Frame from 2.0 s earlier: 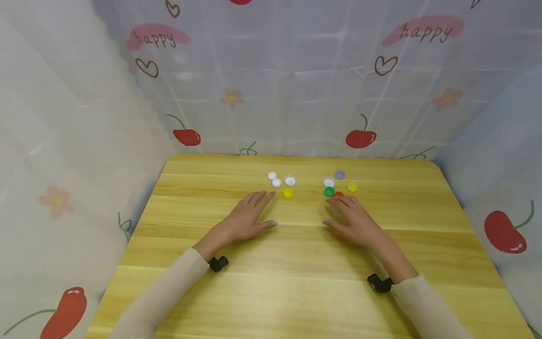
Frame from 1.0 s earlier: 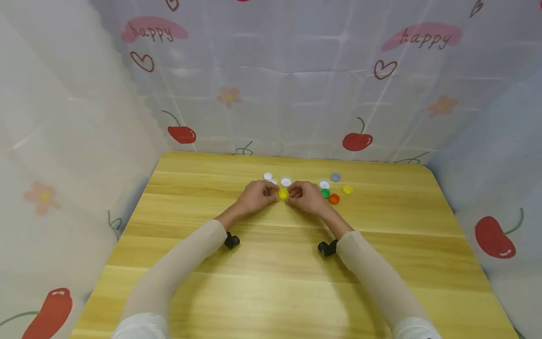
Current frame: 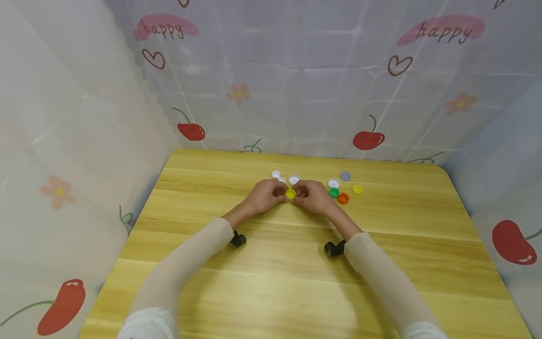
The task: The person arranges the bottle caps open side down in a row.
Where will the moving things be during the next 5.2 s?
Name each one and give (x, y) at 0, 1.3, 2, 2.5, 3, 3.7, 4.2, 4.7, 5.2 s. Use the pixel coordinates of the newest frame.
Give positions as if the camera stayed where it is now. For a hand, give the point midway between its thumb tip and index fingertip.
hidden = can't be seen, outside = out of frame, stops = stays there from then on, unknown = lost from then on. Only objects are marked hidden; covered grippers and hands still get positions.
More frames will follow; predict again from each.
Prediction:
yellow bottle cap: (290, 194) (301, 217) (296, 220) (294, 223) (296, 219) (283, 218) (249, 219) (241, 224) (242, 225)
left hand: (291, 195) (298, 215) (292, 221) (292, 223) (294, 222) (282, 221) (248, 222) (241, 226) (241, 227)
right hand: (294, 196) (305, 220) (300, 222) (300, 222) (300, 220) (287, 221) (254, 222) (246, 226) (248, 221)

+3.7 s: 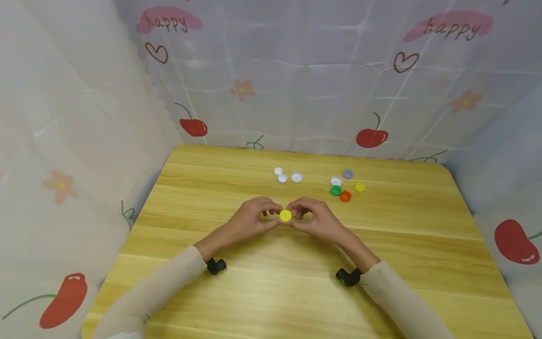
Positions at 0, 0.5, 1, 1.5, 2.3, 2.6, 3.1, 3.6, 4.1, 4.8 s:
yellow bottle cap: (285, 216) (251, 216) (243, 221) stops
white bottle cap with red logo: (282, 178) (282, 178) (282, 178) (282, 178) (282, 178) (282, 178) (282, 179) (282, 181) (287, 196) (294, 209)
left hand: (285, 218) (250, 219) (243, 222) (243, 224) (276, 182) (279, 181) (281, 182) (282, 182) (286, 199) (290, 207)
right hand: (290, 219) (256, 219) (248, 223) (251, 218) (289, 178) (287, 178) (285, 180) (286, 182) (291, 199) (299, 212)

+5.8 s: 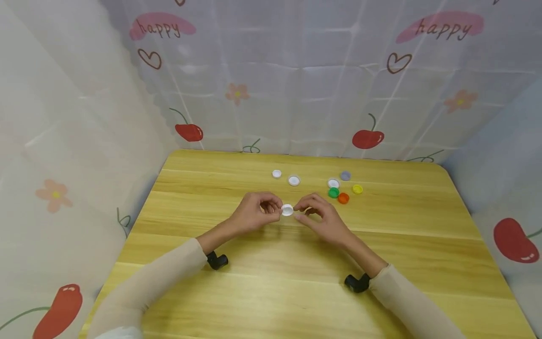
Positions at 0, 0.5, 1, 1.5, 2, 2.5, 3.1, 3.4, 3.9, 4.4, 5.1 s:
white bottle cap with red logo: (287, 210) (290, 213) (293, 216) (292, 216) (280, 219) (260, 222) (257, 224) stops
left hand: (284, 213) (287, 214) (289, 216) (291, 218) (278, 222) (260, 224) (256, 226) (257, 226) (263, 219) (269, 185) (275, 173)
right hand: (298, 213) (296, 215) (296, 216) (298, 219) (284, 223) (265, 224) (261, 226) (261, 226) (268, 219) (282, 189) (283, 176)

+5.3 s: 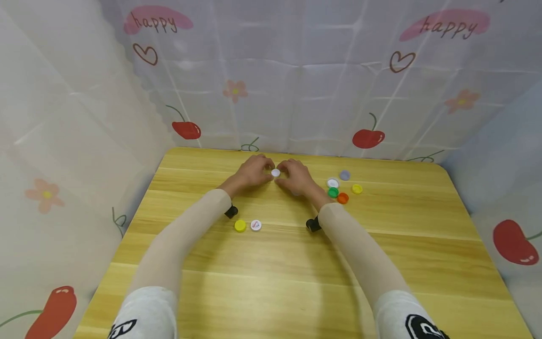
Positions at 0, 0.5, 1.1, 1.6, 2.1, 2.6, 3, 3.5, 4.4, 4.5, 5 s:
white bottle cap with green print: (275, 173) (275, 173) (280, 182) (289, 201) (294, 214) (292, 219) (289, 218) (287, 214) (293, 218) stops
left hand: (276, 173) (277, 174) (281, 184) (289, 203) (294, 217) (289, 218) (286, 217) (284, 214) (289, 220) stops
right hand: (279, 174) (278, 174) (283, 184) (293, 204) (298, 218) (297, 222) (293, 220) (296, 214) (297, 219) stops

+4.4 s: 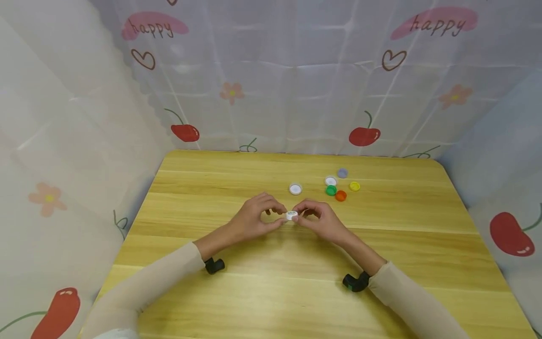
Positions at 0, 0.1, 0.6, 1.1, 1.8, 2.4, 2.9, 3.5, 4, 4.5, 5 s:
white bottle cap with green print: (291, 216) (292, 216) (289, 218) (279, 227) (271, 223) stops
left hand: (287, 219) (288, 219) (287, 221) (278, 229) (271, 225) (271, 226) (274, 223) (291, 191) (296, 189) (298, 190) (298, 195)
right hand: (295, 217) (295, 218) (293, 221) (283, 230) (274, 224) (274, 225) (282, 221) (303, 194) (300, 190) (301, 191) (302, 195)

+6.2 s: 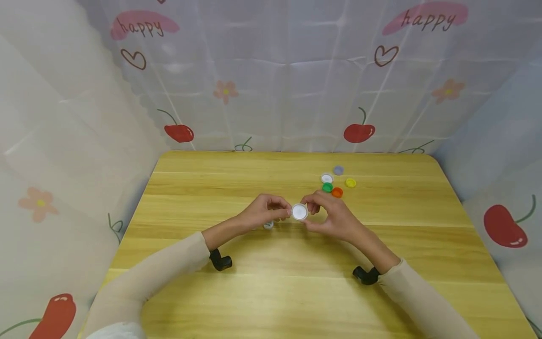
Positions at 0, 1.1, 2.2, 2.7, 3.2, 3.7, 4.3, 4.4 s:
white bottle cap with translucent rim: (300, 212) (291, 208) (294, 210) (290, 214) (284, 222) stops
left hand: (294, 213) (284, 209) (291, 215) (288, 218) (284, 224) (283, 225) (290, 219) (297, 214)
right hand: (305, 215) (302, 210) (298, 213) (294, 218) (287, 226) (287, 226) (298, 218) (307, 213)

